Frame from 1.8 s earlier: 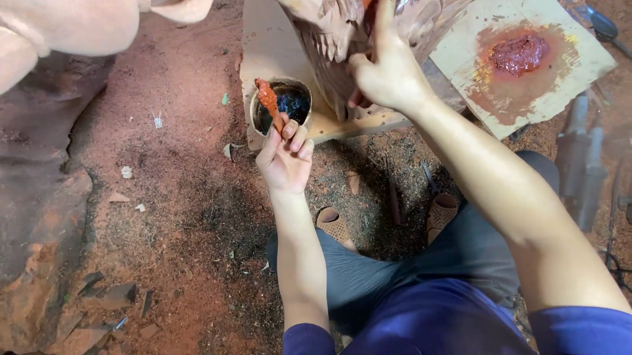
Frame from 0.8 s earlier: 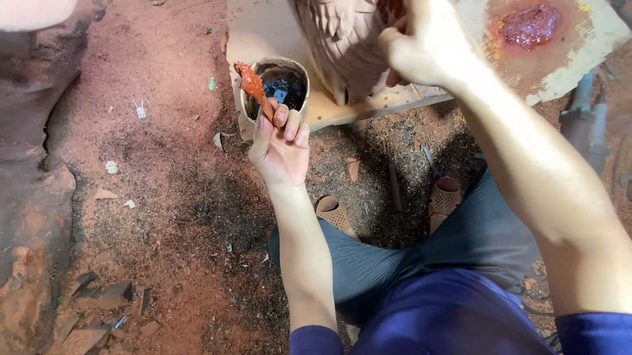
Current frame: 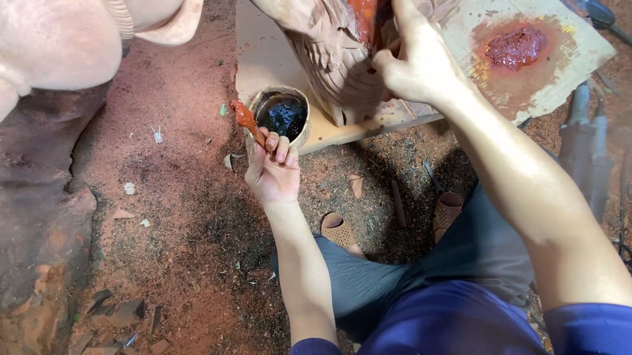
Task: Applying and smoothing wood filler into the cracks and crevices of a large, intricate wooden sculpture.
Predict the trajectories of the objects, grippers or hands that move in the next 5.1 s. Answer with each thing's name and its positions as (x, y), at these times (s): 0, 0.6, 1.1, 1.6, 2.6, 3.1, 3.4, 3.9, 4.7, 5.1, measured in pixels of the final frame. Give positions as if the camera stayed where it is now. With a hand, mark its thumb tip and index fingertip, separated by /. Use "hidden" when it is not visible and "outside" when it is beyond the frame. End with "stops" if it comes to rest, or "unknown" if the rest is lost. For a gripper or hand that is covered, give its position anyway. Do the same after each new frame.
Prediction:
small filler-coated spatula: (254, 129) (255, 129) (246, 132) (245, 137) (246, 137) (244, 135) (239, 139) (231, 142) (239, 135) (239, 129)
left hand: (257, 145)/(261, 130) (256, 145)/(262, 130) (250, 149)/(254, 135) (249, 152)/(253, 141) (249, 152)/(252, 140) (249, 152)/(252, 140) (243, 154)/(247, 141) (232, 160)/(239, 142) (242, 153)/(249, 138) (243, 151)/(250, 133)
right hand: (391, 53)/outside (383, 67)/outside (369, 63)/outside (402, 24)/outside (398, 28)/outside (397, 39)/outside (388, 57)/(351, 2) (293, 130)/(291, 123) (379, 66)/outside (395, 56)/outside

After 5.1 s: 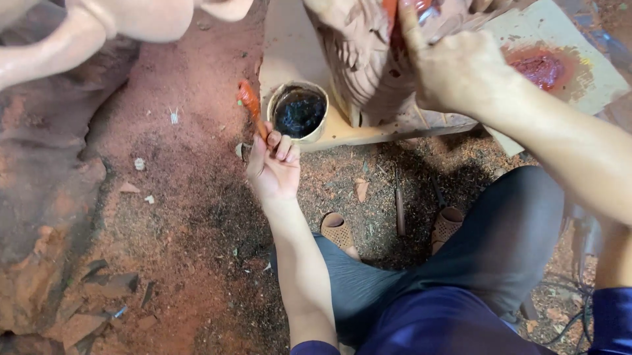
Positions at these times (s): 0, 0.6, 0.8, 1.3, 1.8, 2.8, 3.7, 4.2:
small filler-coated spatula: (257, 117) (251, 116) (252, 118) (251, 124) (249, 125) (272, 145) (288, 131) (269, 132)
left hand: (257, 139)/(267, 123) (251, 139)/(260, 123) (251, 141)/(260, 126) (251, 143)/(260, 128) (246, 148)/(257, 132) (277, 163)/(273, 156) (293, 149)/(286, 143) (278, 150)/(272, 142)
right hand: (419, 66)/outside (455, 54)/(439, 42) (449, 63)/outside (410, 59)/(387, 19) (439, 49)/(429, 2) (390, 203)/(391, 200) (400, 77)/outside (390, 81)/(379, 10)

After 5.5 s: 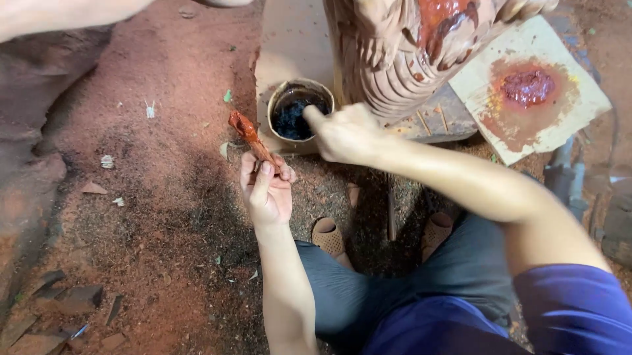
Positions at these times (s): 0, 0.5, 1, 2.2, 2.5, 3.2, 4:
small filler-coated spatula: (258, 147) (281, 142) (281, 140) (290, 154) (295, 154) (301, 158) (340, 155)
left hand: (266, 163)/(262, 152) (287, 159)/(283, 146) (289, 158)/(284, 147) (294, 169)/(289, 164) (303, 171)/(298, 163) (309, 173)/(304, 166) (346, 176)/(339, 166)

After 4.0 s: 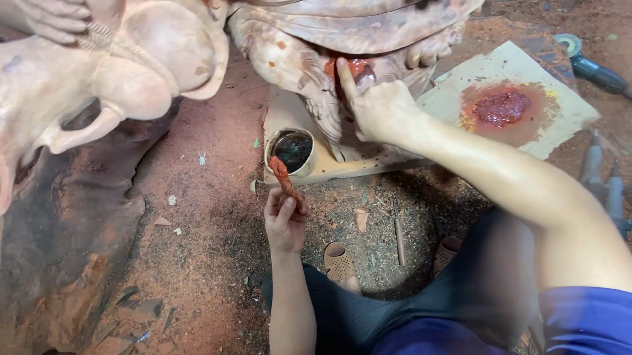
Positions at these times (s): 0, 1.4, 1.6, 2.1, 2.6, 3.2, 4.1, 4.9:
small filler-coated spatula: (285, 183) (349, 105) (370, 83) (366, 74) (354, 81) (330, 118) (331, 94) (349, 80)
left hand: (292, 200)/(286, 192) (337, 114)/(341, 107) (358, 84)/(358, 81) (362, 77)/(361, 77) (346, 84)/(348, 86) (327, 134)/(319, 129) (334, 99)/(332, 91) (334, 87)/(342, 83)
right hand: (362, 119)/(346, 61) (397, 214)/(390, 208) (408, 175)/(396, 161) (409, 104)/(381, 79) (394, 102)/(373, 68) (390, 101)/(378, 67) (410, 109)/(395, 67) (409, 98)/(386, 56)

